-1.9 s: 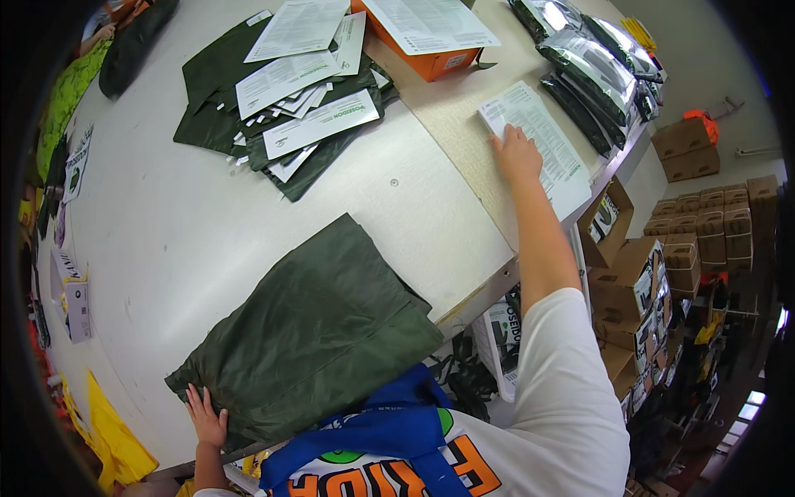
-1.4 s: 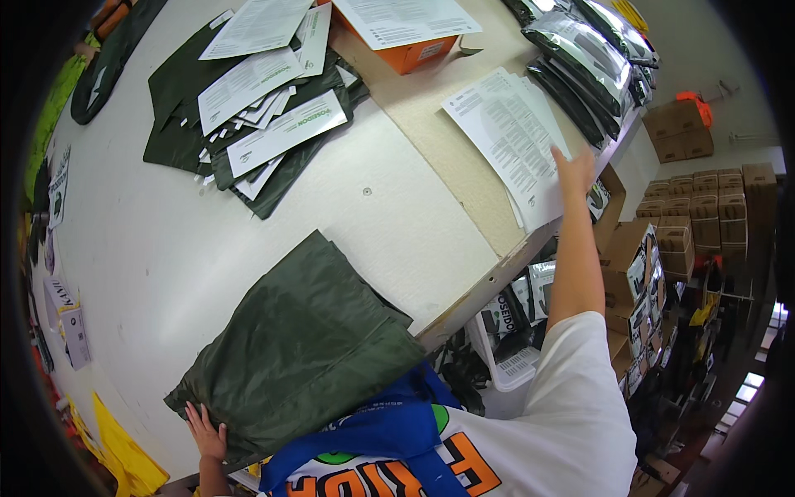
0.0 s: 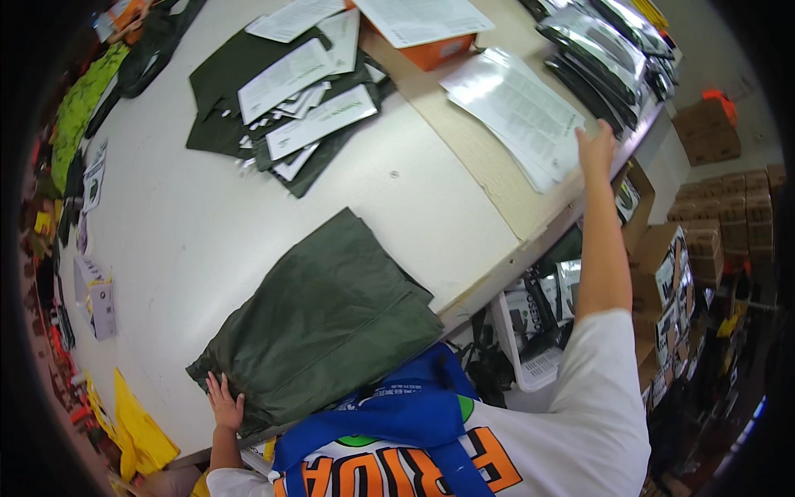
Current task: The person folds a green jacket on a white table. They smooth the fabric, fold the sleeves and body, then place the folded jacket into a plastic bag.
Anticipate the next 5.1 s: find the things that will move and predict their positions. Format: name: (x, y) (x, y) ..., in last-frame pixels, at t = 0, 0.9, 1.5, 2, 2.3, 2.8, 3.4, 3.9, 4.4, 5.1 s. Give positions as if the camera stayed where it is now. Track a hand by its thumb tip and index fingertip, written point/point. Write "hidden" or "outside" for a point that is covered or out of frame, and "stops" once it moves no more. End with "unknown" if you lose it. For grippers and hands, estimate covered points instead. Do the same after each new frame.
dark green jacket: (320, 326) (302, 333) (334, 325) (332, 336) (301, 351) (313, 340) (301, 330) (300, 331) (287, 328) (304, 303)
left hand: (240, 399)/(221, 375) (259, 371)/(236, 345) (313, 259)/(305, 242) (321, 266)/(333, 243) (240, 324)/(258, 279) (322, 266)/(323, 259) (230, 345)/(207, 322) (269, 415)/(241, 402) (227, 400)/(221, 392) (247, 381)/(219, 370)
right hand: (573, 137)/(595, 127) (323, 334)/(315, 298) (417, 338)/(417, 329) (418, 341)/(403, 327) (389, 371)/(342, 368) (415, 346)/(398, 350) (382, 289)/(386, 279) (402, 245)/(415, 246) (360, 260)/(375, 265) (400, 206)/(415, 198)

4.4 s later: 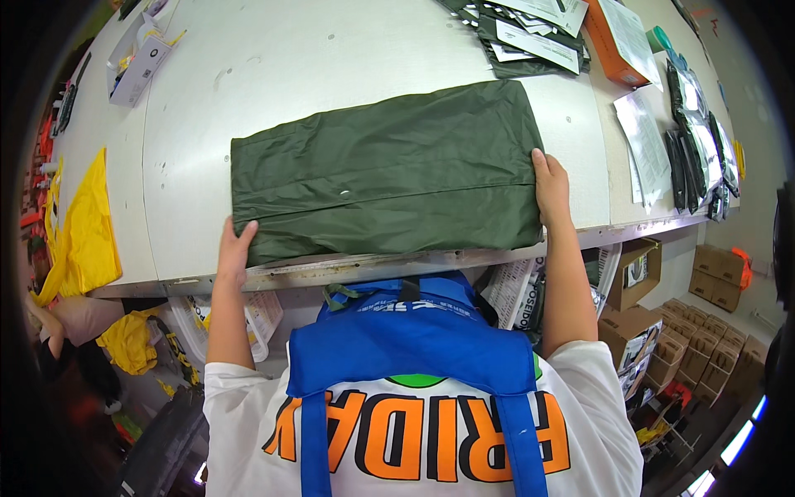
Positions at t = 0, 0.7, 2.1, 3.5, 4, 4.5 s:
dark green jacket: (391, 174) (423, 161) (462, 155) (446, 135) (429, 148) (414, 173)
left hand: (249, 222)/(240, 214) (301, 207)/(269, 181) (420, 184)/(417, 113) (424, 190)/(443, 182) (424, 204)/(422, 188) (432, 223)/(422, 207)
right hand: (534, 152)/(528, 166) (562, 141)/(565, 145) (442, 146)/(434, 133) (480, 180)/(474, 170) (494, 126)/(495, 128) (472, 178)/(469, 149)

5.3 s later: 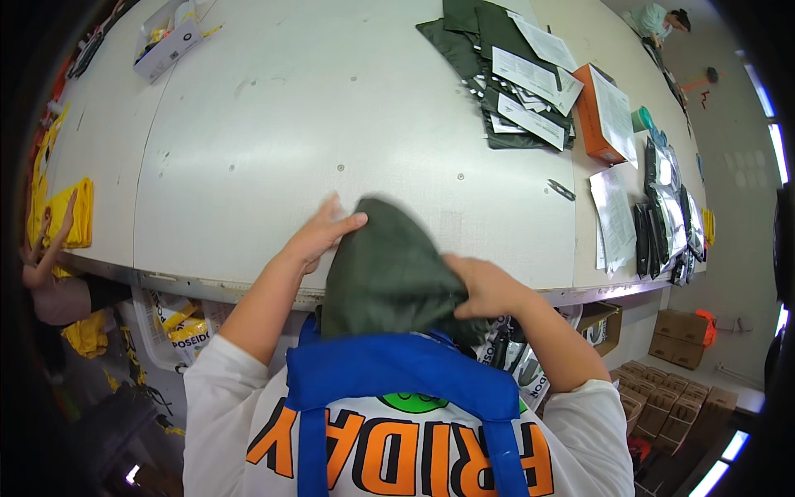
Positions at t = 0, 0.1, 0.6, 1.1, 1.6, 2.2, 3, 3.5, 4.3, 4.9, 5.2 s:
dark green jacket: (391, 280) (390, 288) (487, 240) (481, 242) (488, 230) (491, 222) (427, 220) (396, 254) (414, 245) (413, 250) (428, 269)
dark green pouch bag: (507, 35) (507, 35) (507, 35) (502, 28) (374, 98) (324, 197) (317, 200) (305, 201) (317, 204) (364, 179) (359, 209)
white leaflet with green logo: (524, 72) (524, 72) (524, 72) (513, 79) (383, 172) (348, 276) (357, 256) hidden hidden hidden hidden
left hand: (362, 229)/(361, 209) (367, 243)/(373, 224) (483, 96)/(494, 79) (474, 46)/(476, 30) (329, 172)/(323, 148) (303, 269)/(293, 239) (333, 263)/(332, 241) (317, 250)/(340, 223) (374, 267)/(385, 243) (363, 249)/(354, 242) (392, 296)/(384, 285)
right hand: (457, 310)/(443, 262) (459, 329)/(440, 279) (507, 291)/(522, 261) (502, 290)/(521, 266) (503, 276)/(524, 251) (489, 255)/(479, 236) (433, 245)/(426, 229) (443, 279)/(439, 243) (431, 270)/(442, 245) (436, 261)/(447, 240) (433, 260)/(444, 233)

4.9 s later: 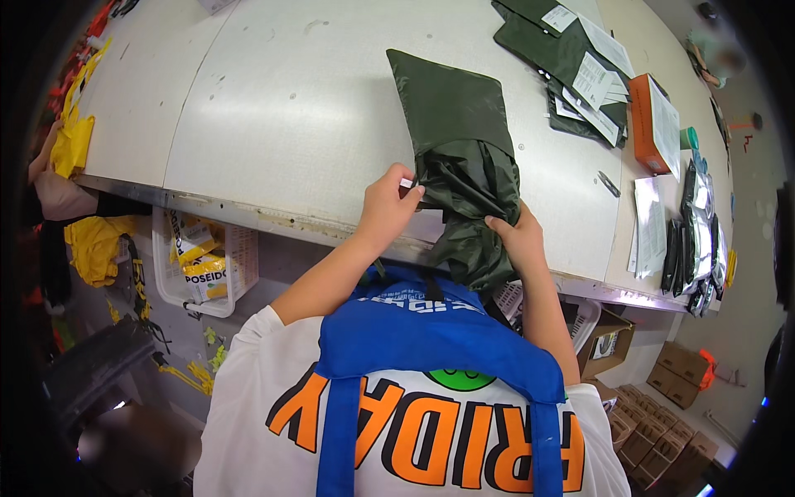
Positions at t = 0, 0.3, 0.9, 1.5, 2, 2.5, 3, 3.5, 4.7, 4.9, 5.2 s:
dark green jacket: (470, 205) (481, 225) (454, 251) (483, 212) (467, 216) (460, 225) (460, 224) (455, 215) (446, 161) stops
dark green pouch bag: (453, 109) (447, 131) (416, 147) (500, 122) (452, 145) (452, 145) (459, 146) (446, 138) (508, 163) (510, 183) (508, 196)
left hand: (423, 191)/(414, 183) (447, 242)/(441, 229) (503, 206)/(502, 203) (430, 210)/(440, 166) (450, 210)/(440, 190) (434, 222)/(427, 179) (446, 215)/(426, 179) (440, 209)/(422, 175) (441, 154)/(405, 113) (452, 210)/(442, 151) (441, 193)/(420, 149)
right hand: (491, 219)/(503, 202) (490, 216)/(502, 194) (468, 222)/(474, 217) (505, 175)/(517, 163) (499, 184)/(505, 173) (470, 165)/(470, 146) (443, 154)/(455, 126) (418, 142)/(424, 115) (466, 230)/(461, 231) (491, 176)/(505, 154) (465, 129)/(479, 113)

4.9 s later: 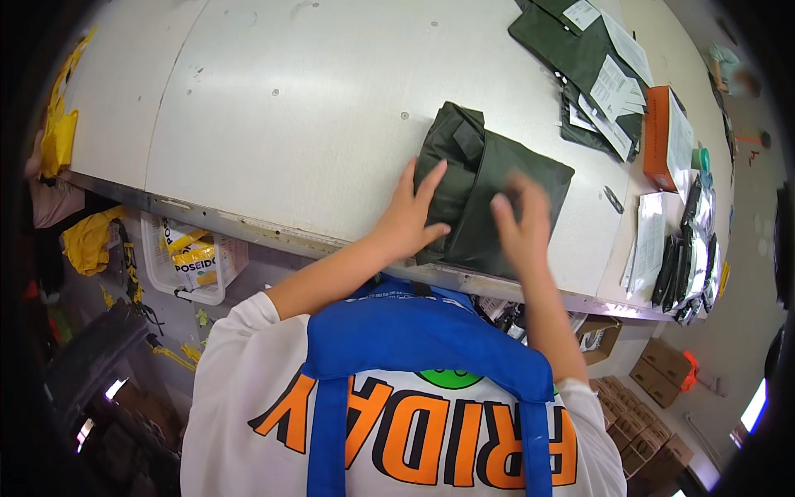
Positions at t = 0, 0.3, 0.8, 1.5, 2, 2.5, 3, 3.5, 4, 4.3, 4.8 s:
dark green jacket: (447, 174) (443, 178) (476, 214) (481, 221) (490, 230) (482, 238) (491, 245) (467, 235) (463, 232) (464, 239) (462, 245)
dark green pouch bag: (512, 205) (508, 217) (514, 256) (522, 259) (528, 260) (517, 279) (522, 285) (511, 277) (500, 268) (497, 255) (497, 252)
left hand: (446, 227)/(440, 164) (436, 207)/(416, 156) (468, 203)/(464, 172) (465, 200)/(466, 201) (479, 199)/(498, 200) (443, 225)/(450, 221) (461, 241)/(461, 235) (445, 199)/(442, 183) (462, 178)/(459, 176) (477, 183)/(472, 183) (471, 195)/(467, 194)
right hand: (492, 199)/(510, 174) (468, 140)/(485, 118) (502, 194)/(513, 164) (506, 193)/(506, 168) (523, 187)/(515, 174) (509, 195)/(508, 188) (517, 209)/(517, 198) (497, 212)/(507, 186) (483, 204)/(489, 176) (492, 187)/(496, 177) (484, 192)/(490, 182)

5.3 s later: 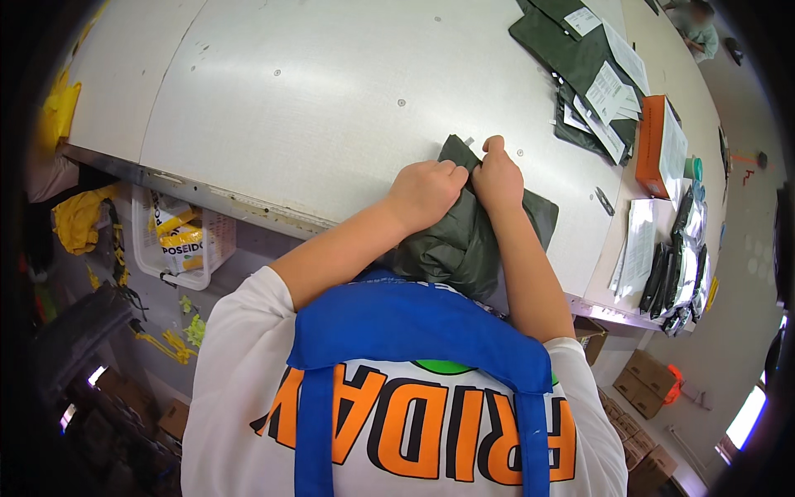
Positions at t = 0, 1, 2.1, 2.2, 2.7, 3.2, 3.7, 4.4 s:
dark green jacket: (453, 236) (473, 218) (481, 202) (486, 194) (482, 191) hidden hidden hidden
dark green pouch bag: (487, 236) (502, 217) (502, 221) (504, 219) (496, 216) (494, 218) (486, 220) (488, 227)
left hand: (457, 183)/(452, 182) (437, 213)/(437, 214) (427, 236)/(424, 234) (427, 232)/(422, 229) (430, 225)/(428, 220) (422, 229)/(421, 201) (444, 200)/(438, 187) (461, 206)/(456, 199)
right hand: (483, 164)/(489, 154) (474, 227)/(483, 211) (454, 245)/(452, 226) (454, 235)/(453, 217) (437, 230)/(445, 217) (425, 250)/(426, 241) (436, 250)/(467, 191) (445, 217)/(463, 186)

